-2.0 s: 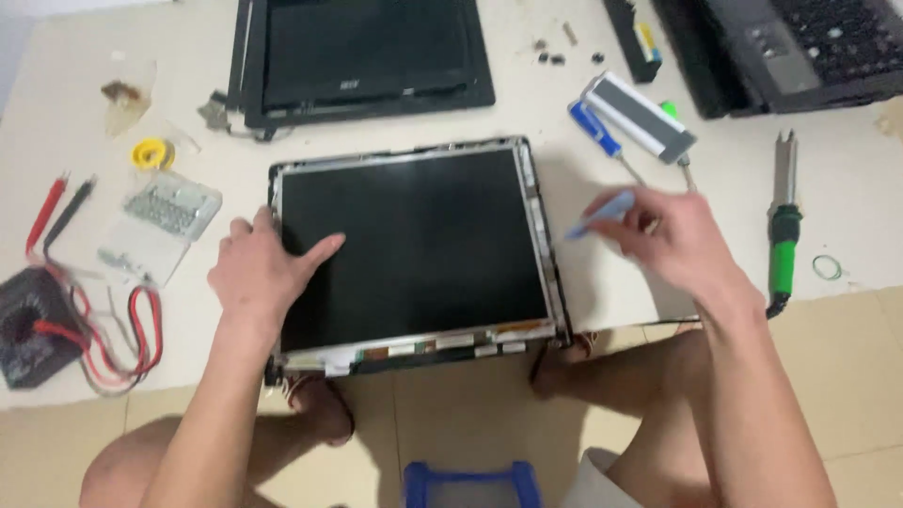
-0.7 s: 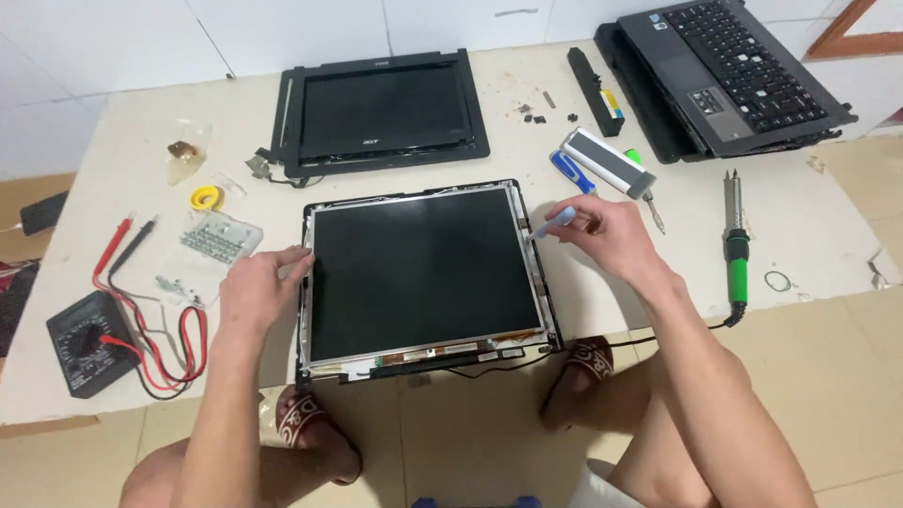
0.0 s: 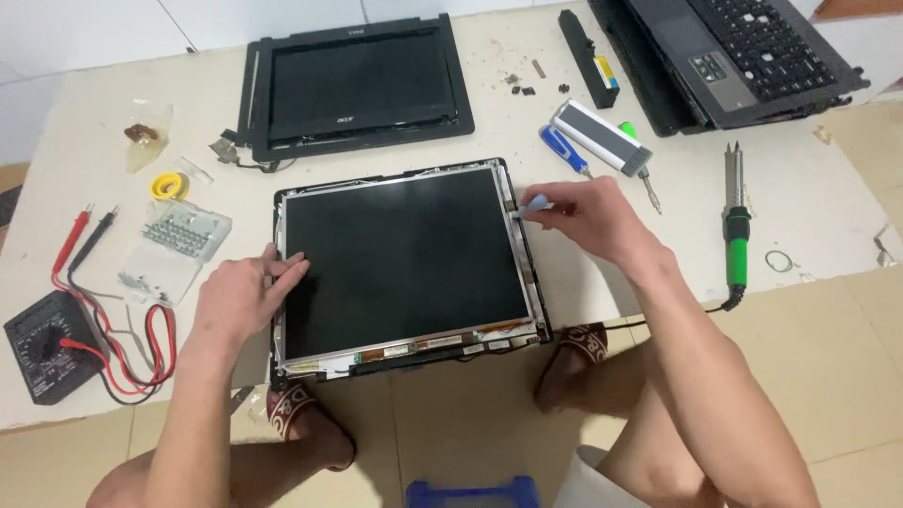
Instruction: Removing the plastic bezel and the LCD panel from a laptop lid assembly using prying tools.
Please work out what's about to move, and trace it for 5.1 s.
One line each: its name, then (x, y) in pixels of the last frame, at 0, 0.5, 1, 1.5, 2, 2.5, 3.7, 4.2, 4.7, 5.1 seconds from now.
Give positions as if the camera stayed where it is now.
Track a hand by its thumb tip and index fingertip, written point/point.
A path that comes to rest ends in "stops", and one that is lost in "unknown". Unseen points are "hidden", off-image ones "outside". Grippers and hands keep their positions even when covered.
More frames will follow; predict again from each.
light blue handled brush tool: (532, 206) (553, 216) (530, 209) (558, 236) (535, 206) (532, 199) (542, 218) (542, 201) (533, 216) (543, 220)
right hand: (532, 218)/(522, 202) (551, 223)/(543, 207) (529, 218)/(518, 205) (552, 247)/(547, 232) (534, 217)/(522, 202) (526, 210)/(516, 199) (539, 226)/(533, 217) (538, 213)/(532, 197) (533, 223)/(525, 213) (540, 229)/(540, 217)

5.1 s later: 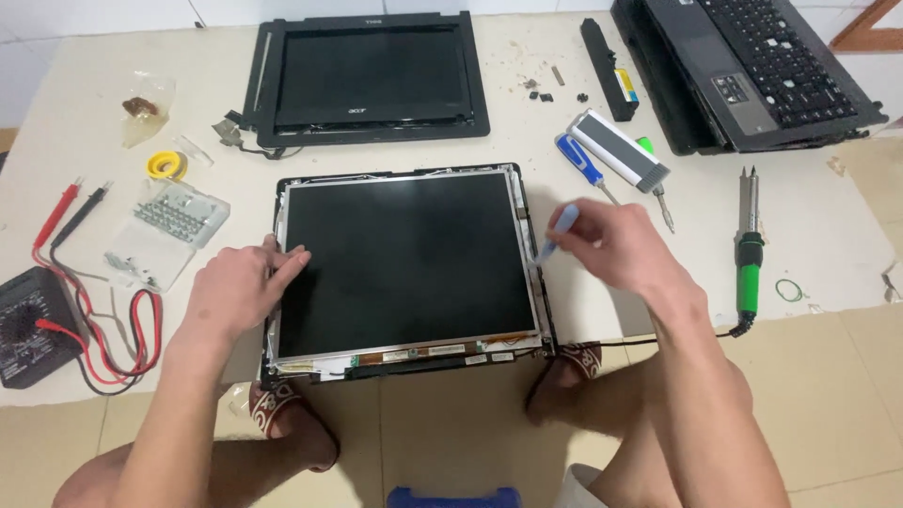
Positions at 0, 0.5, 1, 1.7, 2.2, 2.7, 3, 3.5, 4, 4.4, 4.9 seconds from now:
light blue handled brush tool: (559, 231) (552, 237) (566, 238) (557, 243) (562, 259) (573, 328) (569, 317) (585, 351) (574, 332) (566, 360) (580, 315)
left hand: (303, 260)/(299, 266) (303, 258)/(297, 258) (302, 257)/(295, 257) (308, 258)/(300, 259) (312, 258)/(305, 247) (308, 258)/(303, 247) (313, 263)/(304, 246) (319, 264)/(303, 245) (322, 265)/(302, 247) stops
right hand: (555, 240)/(555, 228) (545, 244)/(540, 244) (560, 245)/(549, 241) (557, 256)/(561, 231) (560, 268)/(556, 248) (586, 351)/(562, 333) (581, 333)/(559, 314) (597, 367)/(572, 339) (581, 351)/(564, 327) (574, 378)/(556, 356) (578, 325)/(568, 305)

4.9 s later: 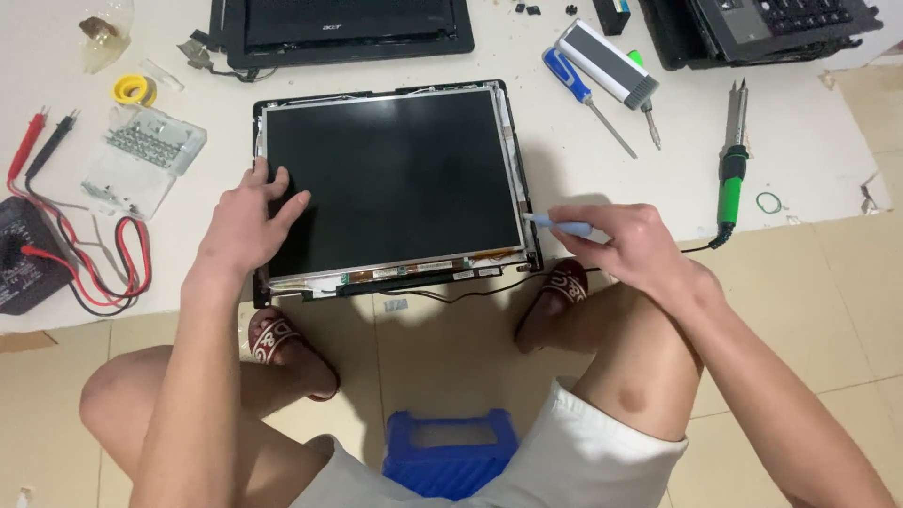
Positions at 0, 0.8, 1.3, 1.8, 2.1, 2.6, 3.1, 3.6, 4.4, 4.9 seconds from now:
light blue handled brush tool: (562, 226) (533, 172) (555, 221) (552, 244) (565, 234) (487, 260) (524, 237) (512, 272) (542, 233) (561, 225)
left hand: (305, 195)/(283, 176) (307, 200)/(283, 180) (308, 201)/(283, 175) (322, 209)/(277, 174) (315, 219)/(285, 173) (337, 224)/(288, 175) stops
right hand: (560, 236)/(550, 216) (529, 182)/(537, 172) (551, 229)/(543, 218) (547, 249)/(529, 236) (555, 242)/(553, 222) (478, 271)/(481, 262) (520, 232)/(522, 231) (516, 280)/(508, 264) (541, 236)/(531, 229) (552, 223)/(561, 217)

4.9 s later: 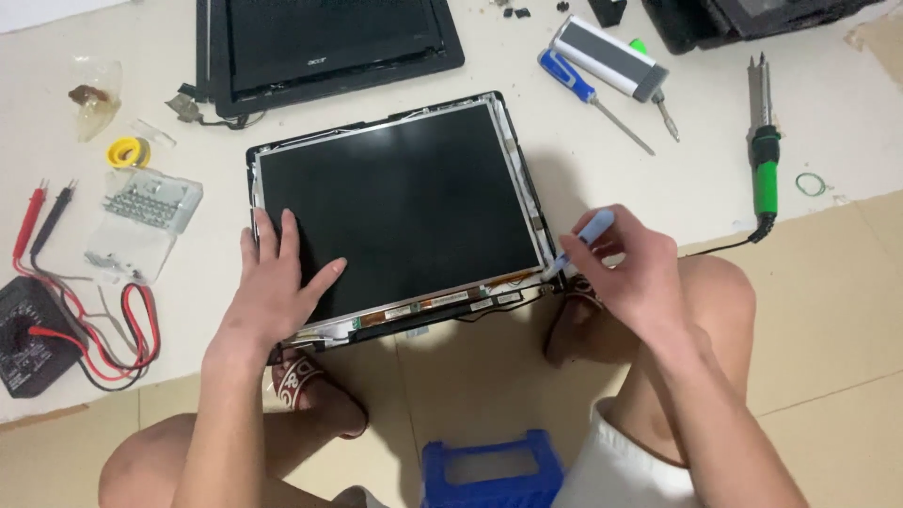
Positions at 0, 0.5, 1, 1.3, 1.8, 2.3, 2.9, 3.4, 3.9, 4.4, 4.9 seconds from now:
light blue handled brush tool: (581, 241) (576, 252) (550, 263) (564, 247) (558, 260) (563, 247) (567, 266) (573, 260) (579, 244) (559, 248) (568, 243)
right hand: (571, 240)/(579, 232) (562, 263)/(579, 227) (541, 272)/(538, 256) (548, 255)/(548, 244) (539, 273)/(542, 258) (560, 255)/(545, 243) (551, 279)/(550, 260) (553, 268)/(557, 254) (566, 251)/(563, 239) (555, 257)/(550, 241) (557, 255)/(566, 240)

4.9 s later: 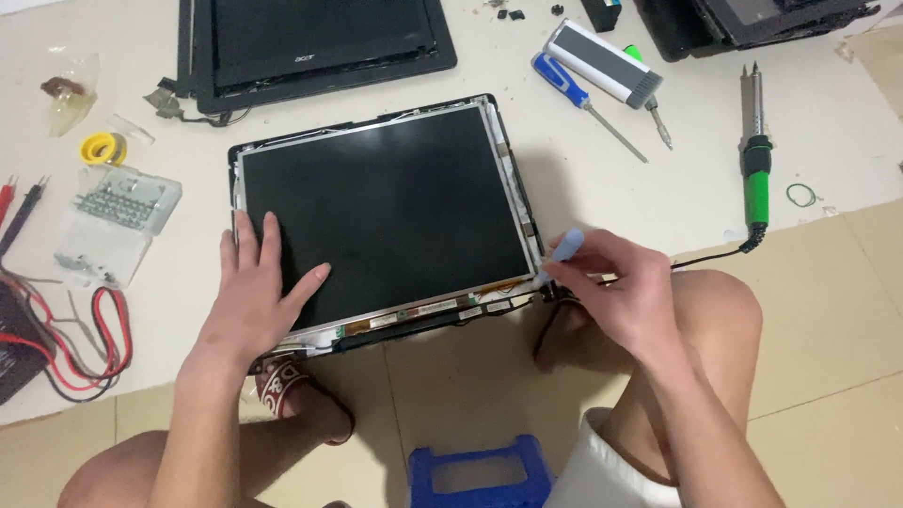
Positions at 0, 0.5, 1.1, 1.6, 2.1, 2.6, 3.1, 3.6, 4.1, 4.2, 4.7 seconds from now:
light blue handled brush tool: (560, 254) (548, 257) (538, 261) (530, 279) (530, 283) (530, 339) (490, 353) (537, 330) (493, 366) (508, 358) (537, 335)
right hand: (548, 266)/(557, 251) (537, 269)/(541, 257) (533, 270)/(523, 262) (523, 292)/(523, 274) (519, 296)/(517, 284) (525, 351)/(517, 323) (498, 366)/(482, 345) (524, 327)/(527, 317) (486, 373)/(483, 357) (499, 364)/(492, 349) (530, 335)/(528, 322)

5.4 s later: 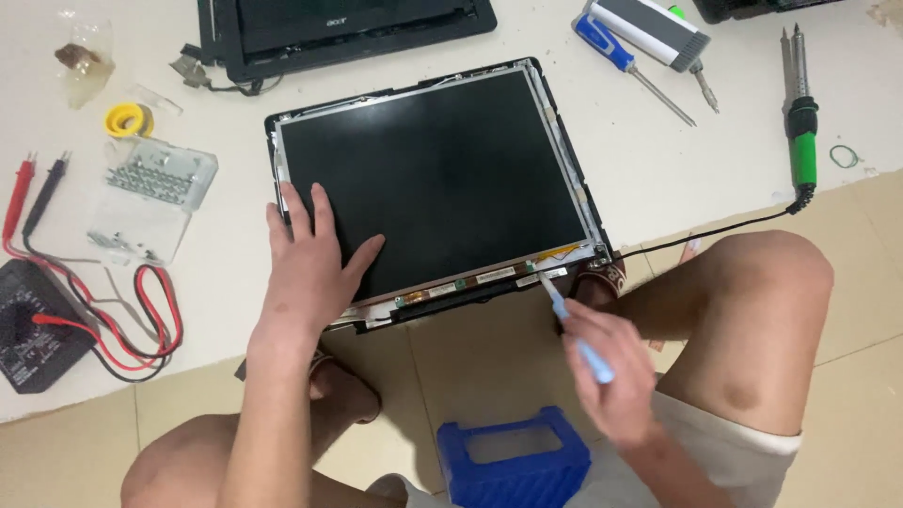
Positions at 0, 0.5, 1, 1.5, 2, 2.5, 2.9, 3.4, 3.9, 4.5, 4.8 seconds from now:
light blue handled brush tool: (577, 332) (574, 333) (555, 291) (486, 389) (496, 338) (567, 340) (533, 341) (566, 333) (547, 336) (526, 333) (531, 336)
right hand: (570, 339)/(567, 326) (565, 334)/(565, 323) (542, 285)/(545, 292) (475, 391)/(466, 382) (487, 347)/(483, 328) (558, 350)/(553, 331) (522, 349)/(520, 324) (562, 347)/(557, 311) (544, 353)/(539, 307) (523, 341)/(515, 303) (531, 347)/(520, 304)

